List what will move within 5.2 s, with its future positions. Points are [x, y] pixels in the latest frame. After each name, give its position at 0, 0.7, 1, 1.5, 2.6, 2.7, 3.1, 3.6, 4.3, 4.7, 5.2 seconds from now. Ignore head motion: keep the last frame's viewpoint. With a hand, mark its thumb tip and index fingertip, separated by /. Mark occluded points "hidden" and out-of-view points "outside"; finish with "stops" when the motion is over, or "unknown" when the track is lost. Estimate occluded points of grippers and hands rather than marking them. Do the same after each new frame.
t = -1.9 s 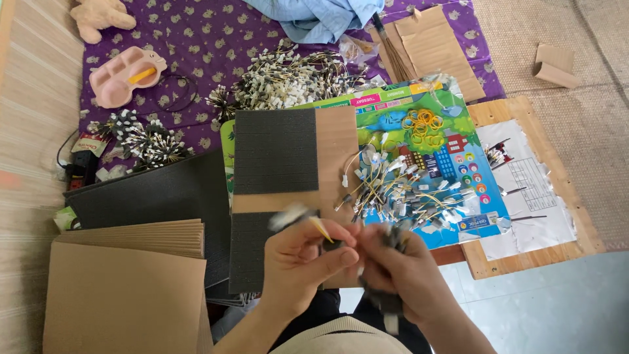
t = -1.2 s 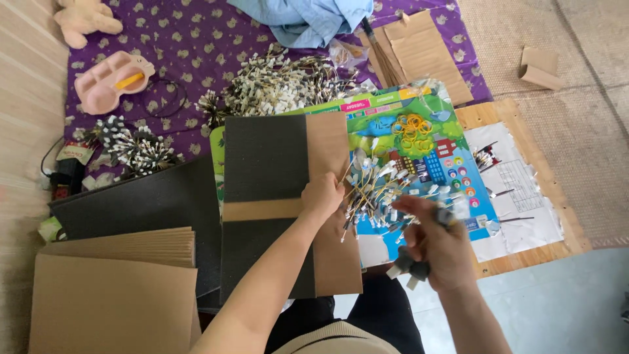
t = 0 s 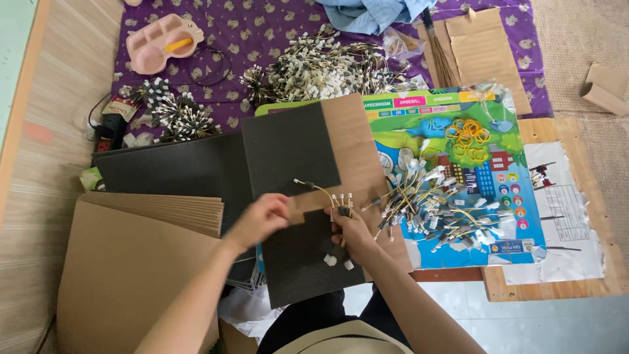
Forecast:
bunch of foam-wrapped wires: [341, 231] [395, 252] [405, 260] [410, 263] [421, 285] [423, 289] [423, 277] [425, 265] [440, 277] [427, 273] [441, 260]
yellow wire with white connectors: [318, 190] [347, 213] [355, 214] [357, 214] [342, 285] [349, 290] [358, 260] [355, 223] [363, 261] [359, 254] [371, 214]
black foam strip: [285, 211] [346, 231] [359, 239] [363, 242] [361, 254] [366, 259] [378, 242] [391, 234] [382, 240] [382, 239] [401, 234]
left hand: [286, 224]/[285, 220] [354, 230]/[350, 206] [371, 229]/[357, 213] [373, 232]/[351, 229] [342, 222]/[358, 224] [352, 222]/[368, 221] [383, 244]/[398, 207] [380, 251]/[386, 257] [381, 202]/[375, 198] [384, 212]/[379, 207] [387, 267]/[401, 268]
right hand: [334, 208]/[328, 212] [377, 217]/[375, 224] [383, 233]/[383, 226] [382, 241]/[384, 239] [391, 274]/[391, 273] [386, 280]/[392, 285] [389, 252]/[395, 256] [413, 227]/[412, 234] [400, 273]/[406, 275] [397, 258]/[400, 259] [424, 224]/[429, 227]

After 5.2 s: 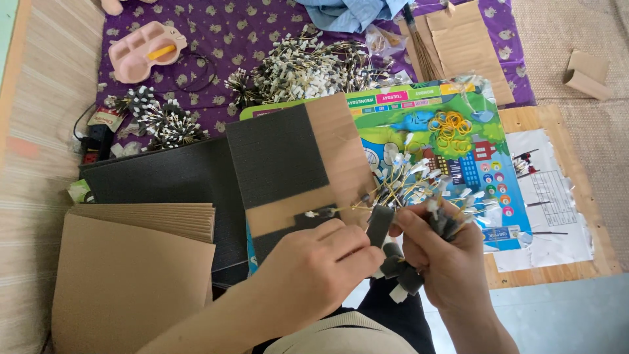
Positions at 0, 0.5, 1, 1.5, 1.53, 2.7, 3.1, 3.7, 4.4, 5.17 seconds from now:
bunch of foam-wrapped wires: [421, 249] [412, 257] [425, 263] [420, 263] [420, 263] [388, 254] [447, 250] [414, 226] [363, 247] [362, 246]
yellow wire with white connectors: [352, 208] [340, 213] [351, 216] [341, 235] [341, 235] [349, 224] hidden hidden hidden hidden
yellow wire with white connectors: hidden hidden hidden hidden hidden hidden hidden [369, 181] [322, 190] [321, 200]
left hand: [365, 259]/[378, 258] [371, 227]/[371, 229] [346, 219]/[346, 204] [371, 262]/[382, 213] [371, 263]/[382, 212] [349, 231]/[346, 251] [370, 209]/[367, 211] [347, 187]/[347, 191] [294, 241]/[287, 221] [196, 243]/[196, 224]
right hand: [403, 215]/[408, 218] [405, 222]/[404, 230] [389, 246]/[389, 244] [393, 243]/[392, 235] [393, 243]/[393, 234] [384, 209]/[362, 209] [434, 216]/[432, 216] [395, 194]/[392, 176] [341, 221]/[338, 221] [337, 217]/[335, 217]

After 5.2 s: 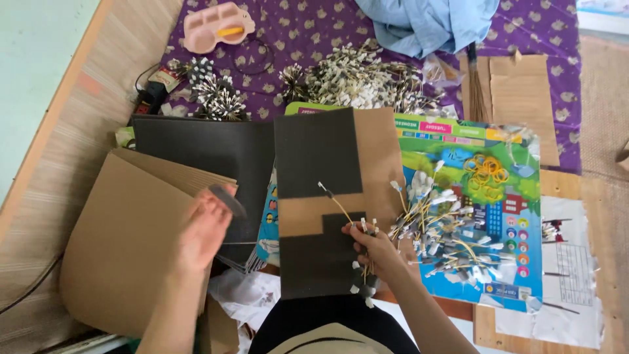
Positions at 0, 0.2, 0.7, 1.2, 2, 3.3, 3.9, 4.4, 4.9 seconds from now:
bunch of foam-wrapped wires: [367, 261] [375, 254] [360, 262] [357, 260] [377, 261] [397, 252] [399, 252] [391, 262] [401, 258]
yellow wire with white connectors: [339, 206] [335, 209] [308, 205] [305, 203] [314, 211] [344, 212] [349, 197] [331, 207] [328, 224]
black foam strip: [228, 201] [273, 223] [310, 248] [309, 249] [336, 246] [367, 200] [367, 227] [363, 226] [360, 228]
left hand: [218, 210]/[222, 193] [277, 223]/[277, 211] [321, 232]/[319, 230] [322, 229]/[315, 230] [311, 225]/[337, 239] [343, 241]/[335, 242] [356, 257]/[360, 255] [351, 239]/[361, 229] [351, 256]/[357, 201]
right hand: [350, 226]/[347, 225] [362, 221]/[355, 212] [344, 230]/[342, 229] [341, 227]/[345, 229] [361, 235]/[367, 230] [376, 226]/[385, 229] [390, 219]/[396, 222] [382, 236]/[400, 229] [373, 245]/[380, 242]

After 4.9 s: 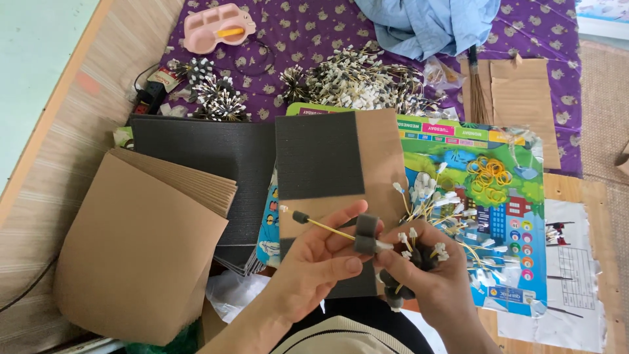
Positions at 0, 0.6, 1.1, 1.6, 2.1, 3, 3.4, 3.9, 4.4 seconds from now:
bunch of foam-wrapped wires: [409, 266] [407, 267] [395, 260] [403, 263] [373, 261] [454, 211] [430, 227] [397, 256] [371, 187]
yellow wire with white connectors: [332, 230] [322, 247] [374, 268] hidden hidden hidden hidden hidden hidden
black foam strip: hidden hidden hidden [293, 236] [268, 238] [297, 233] [374, 257] [356, 232] [303, 225]
left hand: [358, 264]/[363, 207] [369, 265]/[370, 222] [385, 300]/[380, 306] [315, 256]/[311, 236] [247, 222]/[256, 222] [301, 233]/[307, 208] [390, 239]/[386, 228] [349, 209]/[357, 200] [290, 200]/[297, 192]
right hand: [379, 253]/[386, 249] [387, 240]/[389, 256] [371, 253]/[361, 233] [382, 243]/[385, 239] [349, 257]/[340, 241] [424, 194]/[429, 194] [403, 198]/[410, 209] [370, 219]/[379, 226] [344, 182]/[353, 181]

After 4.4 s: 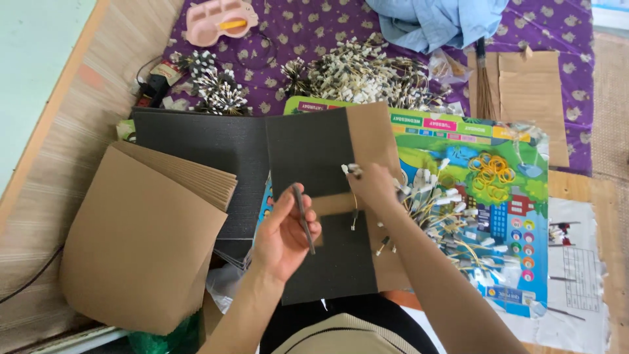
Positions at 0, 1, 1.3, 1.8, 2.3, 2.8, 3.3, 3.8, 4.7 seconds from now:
bunch of foam-wrapped wires: [376, 184] [407, 242] [408, 255] [407, 260] [406, 264] [410, 275] [417, 275] [407, 271] [414, 271]
yellow wire with white connectors: [355, 204] [337, 189] [338, 193] [339, 197] [350, 199] [334, 248] [348, 241] [340, 217] [326, 256]
black foam strip: [305, 220] [360, 226] [364, 223] [364, 228] [362, 230] [357, 248] [365, 242] [377, 235] [372, 244]
left hand: [291, 195]/[300, 187] [368, 227]/[367, 216] [367, 228]/[358, 212] [369, 234]/[355, 217] [370, 226]/[355, 223] [343, 225]/[353, 225] [383, 261]/[378, 253] [362, 237]/[366, 240] [381, 266]/[379, 226]
right hand: [348, 179]/[357, 178] [379, 214]/[378, 205] [381, 228]/[381, 223] [381, 232]/[380, 225] [373, 242]/[382, 230] [388, 267]/[384, 257] [384, 252]/[391, 254] [398, 246]/[416, 241] [390, 232]/[383, 241]

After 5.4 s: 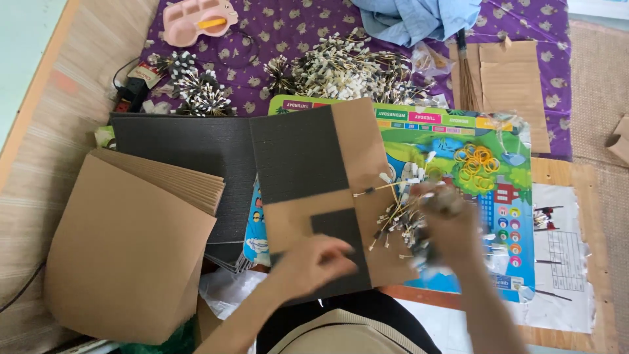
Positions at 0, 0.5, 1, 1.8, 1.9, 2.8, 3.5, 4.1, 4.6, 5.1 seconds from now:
bunch of foam-wrapped wires: [435, 224] [359, 246] [363, 249] [440, 183] [431, 184] [393, 238] [385, 240] [395, 241] [395, 257] [396, 248]
yellow wire with white connectors: hidden hidden hidden [393, 181] [392, 179] [316, 186] [317, 177] [313, 197] [317, 252] [321, 199]
black foam strip: hidden [291, 251] [191, 235] [313, 223] [319, 218] [333, 228] [332, 235] [338, 230] [339, 233] [356, 215]
left hand: [352, 269]/[351, 252] [311, 256]/[313, 246] [137, 231]/[173, 231] [308, 232]/[312, 214] [315, 229]/[318, 209] [346, 213]/[338, 208] [346, 205]/[326, 212] [326, 220]/[343, 229] [345, 212]/[341, 192] [363, 245]/[358, 239]
right hand: [419, 207]/[436, 226] [347, 246]/[330, 231] [343, 250]/[349, 249] [421, 176]/[418, 169] [412, 183]/[409, 176] [359, 218]/[364, 214] [348, 229]/[377, 239] [369, 225]/[376, 219] [357, 250]/[364, 247] [371, 219]/[376, 219]

